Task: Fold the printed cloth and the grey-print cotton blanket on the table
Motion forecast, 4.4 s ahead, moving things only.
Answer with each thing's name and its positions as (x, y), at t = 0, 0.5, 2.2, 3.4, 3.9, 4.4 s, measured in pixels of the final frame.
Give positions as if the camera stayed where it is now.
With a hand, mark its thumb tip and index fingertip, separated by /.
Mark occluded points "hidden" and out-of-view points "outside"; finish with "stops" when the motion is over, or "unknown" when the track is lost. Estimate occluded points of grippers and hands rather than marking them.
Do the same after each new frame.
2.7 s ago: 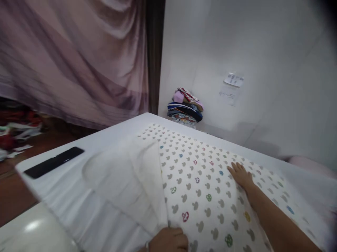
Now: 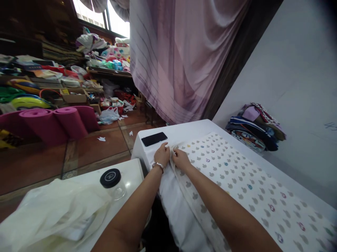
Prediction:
white blanket with grey mushroom print: (240, 188) (239, 187) (269, 220) hidden hidden hidden
right hand: (174, 155)/(171, 154) (172, 156)/(171, 155) (229, 197)/(226, 184) (245, 168)/(245, 163) (231, 158)/(230, 153) (219, 155)/(219, 149)

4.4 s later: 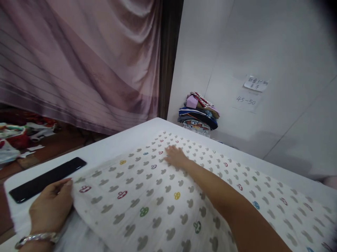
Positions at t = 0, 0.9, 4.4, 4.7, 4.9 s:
white blanket with grey mushroom print: hidden (175, 182) (238, 241) (246, 247) (251, 251)
right hand: (166, 158)/(167, 150) (162, 146)/(165, 141) unknown

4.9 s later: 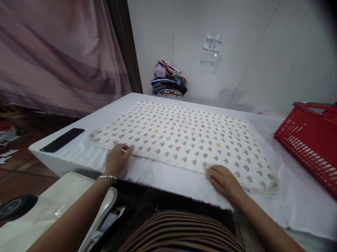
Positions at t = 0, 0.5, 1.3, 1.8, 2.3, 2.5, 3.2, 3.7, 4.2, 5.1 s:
left hand: (133, 149)/(129, 149) (161, 160)/(162, 160) (160, 158)/(162, 159) (161, 160)/(161, 161) (162, 159)/(163, 160) (161, 158)/(165, 158) (162, 159)/(166, 162) (166, 162)/(167, 165) (157, 160)/(159, 161) (95, 142)/(92, 139)
right hand: (210, 178)/(206, 172) (201, 170)/(197, 171) (202, 169)/(197, 168) (202, 172)/(198, 174) (203, 171)/(199, 175) (209, 173)/(198, 174) (198, 171)/(191, 169) (192, 169)/(183, 166) (179, 167)/(172, 166) (166, 164)/(161, 164)

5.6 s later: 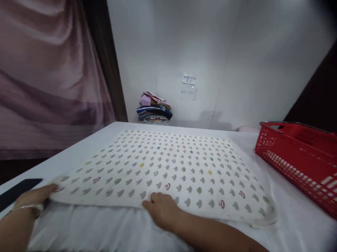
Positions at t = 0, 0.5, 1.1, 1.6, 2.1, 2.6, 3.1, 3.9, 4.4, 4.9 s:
white blanket with grey mushroom print: (170, 162) (184, 166) (196, 163) (195, 164) (206, 163) stops
right hand: (150, 211)/(147, 208) (149, 212)/(145, 205) (224, 177)/(221, 181) (218, 177)/(216, 173) (270, 192)/(267, 187) (272, 207)/(274, 206) (274, 213)/(279, 215) (262, 223)/(252, 216) (268, 223)/(254, 216) (267, 214)/(260, 215)

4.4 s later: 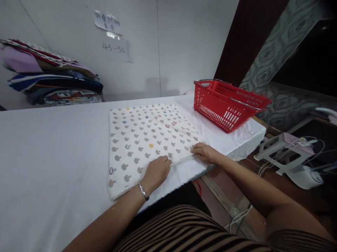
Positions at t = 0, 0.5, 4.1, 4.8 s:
left hand: (167, 167)/(169, 167) (153, 168)/(153, 170) unknown
right hand: (198, 154)/(191, 155) (198, 149)/(194, 152) (183, 115)/(184, 112) (193, 133)/(199, 129)

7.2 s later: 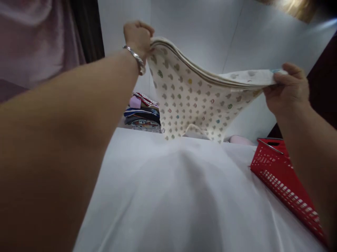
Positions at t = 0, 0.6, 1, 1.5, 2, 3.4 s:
white blanket with grey mushroom print: (195, 102) (165, 161) (158, 175) (162, 178) (165, 180) (162, 183)
right hand: (270, 80)/(282, 70) (205, 188)/(206, 184) (202, 219)/(203, 214) (204, 228)/(202, 224) (217, 221)/(213, 213) (212, 233)/(204, 228)

